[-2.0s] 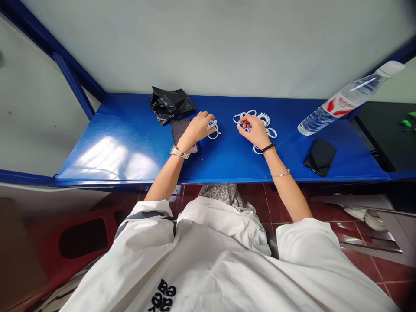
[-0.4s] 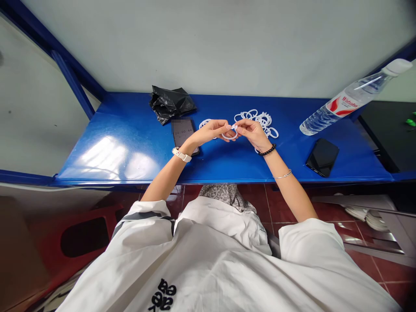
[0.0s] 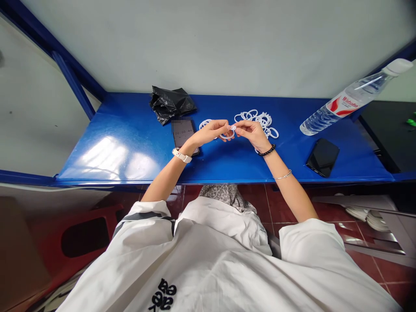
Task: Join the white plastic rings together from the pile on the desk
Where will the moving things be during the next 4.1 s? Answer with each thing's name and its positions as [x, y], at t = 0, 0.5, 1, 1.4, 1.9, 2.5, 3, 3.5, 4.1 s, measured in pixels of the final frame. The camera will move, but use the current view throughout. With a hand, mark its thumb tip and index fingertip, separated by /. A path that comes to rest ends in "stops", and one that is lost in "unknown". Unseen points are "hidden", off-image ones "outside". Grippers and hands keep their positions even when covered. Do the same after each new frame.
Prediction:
left hand: [237, 126]/[228, 135] [230, 126]/[224, 135] [234, 127]/[225, 136] [232, 129]/[227, 133] [231, 129]/[226, 134] [228, 131]/[225, 131] stops

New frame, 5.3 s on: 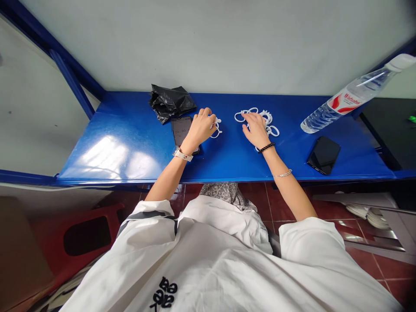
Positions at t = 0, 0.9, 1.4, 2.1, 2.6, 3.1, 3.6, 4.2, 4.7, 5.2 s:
white plastic ring: hidden hidden [247, 117] [242, 116] [229, 120] [233, 125] [232, 130] [232, 128] [232, 135] [230, 137]
left hand: [211, 123]/[214, 125] [212, 125]/[215, 126] [212, 125]/[215, 126] [213, 125]/[215, 126] [234, 124]/[231, 126] [239, 134]/[230, 124] [239, 137]/[236, 125] [240, 132]/[236, 125] [240, 127]/[233, 131] [240, 127]/[229, 134]
right hand: [243, 124]/[239, 115] [242, 124]/[240, 126] [247, 116]/[247, 118] [242, 116]/[243, 119] [231, 127]/[232, 128] [238, 122]/[238, 122] [235, 122]/[235, 122] [237, 122]/[236, 122] [234, 126]/[234, 127] [233, 127]/[234, 129]

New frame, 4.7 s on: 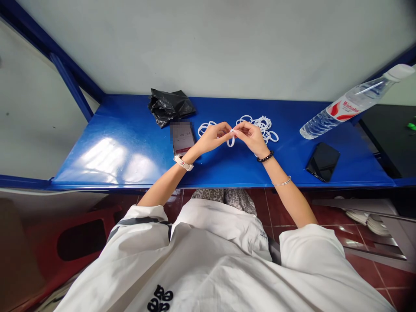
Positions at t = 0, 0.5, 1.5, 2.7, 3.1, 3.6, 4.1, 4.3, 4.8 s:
white plastic ring: [231, 140] [229, 142] [229, 144] [232, 146] [230, 143] [216, 130] [222, 132] stops
left hand: [239, 133]/[232, 136] [239, 133]/[227, 139] [239, 135]/[230, 139] [240, 137]/[231, 141] [237, 133]/[231, 138] [211, 123]/[211, 126] stops
right hand: [233, 132]/[233, 132] [232, 133]/[233, 134] [231, 134]/[237, 143] [233, 136]/[238, 144] [230, 133]/[236, 142] [241, 128]/[239, 133] [262, 123]/[259, 126] [261, 127]/[261, 126] [259, 127]/[261, 129]

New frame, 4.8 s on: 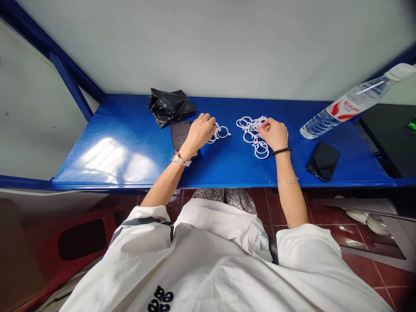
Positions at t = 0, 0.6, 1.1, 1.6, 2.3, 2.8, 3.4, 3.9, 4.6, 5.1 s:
white plastic ring: [259, 129] [232, 146] [234, 143] [233, 135] [227, 132] [227, 132] [226, 136] [226, 138] stops
left hand: [213, 124]/[214, 128] [229, 136]/[234, 133] [230, 145]/[233, 144] [236, 141]/[229, 140] [233, 134]/[231, 126] [232, 134]/[233, 131] [229, 137]/[230, 139] [233, 137]/[229, 141] [231, 139]/[225, 144] [232, 139]/[225, 144]
right hand: [259, 127]/[262, 129] [232, 140]/[236, 142] [234, 138]/[235, 140] [235, 129]/[234, 135] [234, 130]/[236, 136] [234, 131]/[236, 137] [232, 135]/[235, 140] [230, 138]/[233, 142] stops

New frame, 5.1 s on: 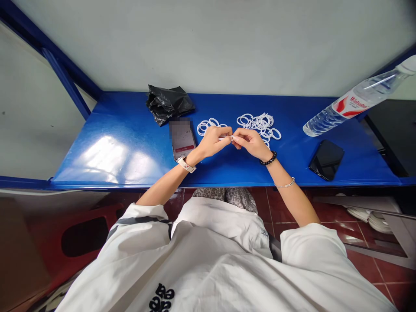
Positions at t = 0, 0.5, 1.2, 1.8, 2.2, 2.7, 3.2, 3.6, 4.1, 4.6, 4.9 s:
white plastic ring: [225, 139] [225, 137] [215, 125] hidden hidden hidden hidden hidden hidden hidden hidden
white plastic ring: hidden hidden [250, 135] [249, 135] [249, 130] [232, 130] [233, 135] stops
left hand: [232, 137]/[226, 143] [233, 135]/[226, 141] [218, 126]/[220, 122] [217, 129]/[219, 120] [217, 128]/[219, 120] [233, 124]/[233, 123] [236, 128]/[234, 130] [234, 130]/[235, 133] [230, 131]/[234, 135] [230, 130]/[231, 135] [232, 131]/[231, 136]
right hand: [232, 138]/[234, 144] [232, 136]/[234, 142] [254, 119]/[252, 124] [244, 137]/[249, 140] [247, 131]/[249, 135] [233, 134]/[237, 138] [234, 134]/[238, 137] [233, 134]/[236, 133] [232, 134]/[236, 135] [234, 134]/[235, 136] [235, 134]/[234, 138]

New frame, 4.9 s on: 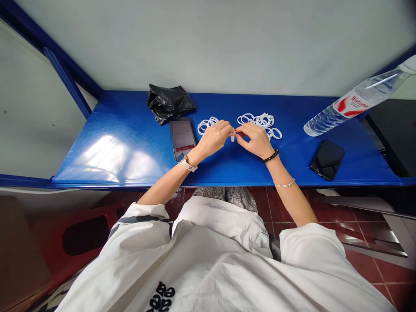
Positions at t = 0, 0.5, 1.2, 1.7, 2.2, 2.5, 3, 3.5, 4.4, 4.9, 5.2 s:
white plastic ring: [233, 137] [232, 138] [232, 138] [229, 133] [214, 121] [218, 120] stops
white plastic ring: hidden hidden hidden hidden [251, 131] [251, 131] [252, 132] [251, 121] [233, 131] stops
left hand: [232, 131]/[231, 135] [232, 130]/[229, 137] [230, 131]/[229, 139] [232, 128]/[228, 132] [216, 116]/[214, 120] [210, 119]/[211, 122] [206, 122]/[207, 125] [215, 119]/[216, 122] [239, 130]/[231, 133] [239, 138]/[235, 127] [240, 134]/[236, 130]
right hand: [235, 134]/[235, 138] [234, 134]/[235, 137] [235, 134]/[235, 141] [236, 133]/[236, 136] [252, 123]/[251, 127] [251, 131]/[251, 134] [251, 136]/[250, 139] [251, 124]/[252, 127] [233, 138]/[234, 142] [237, 131]/[239, 128] [237, 133]/[238, 131]

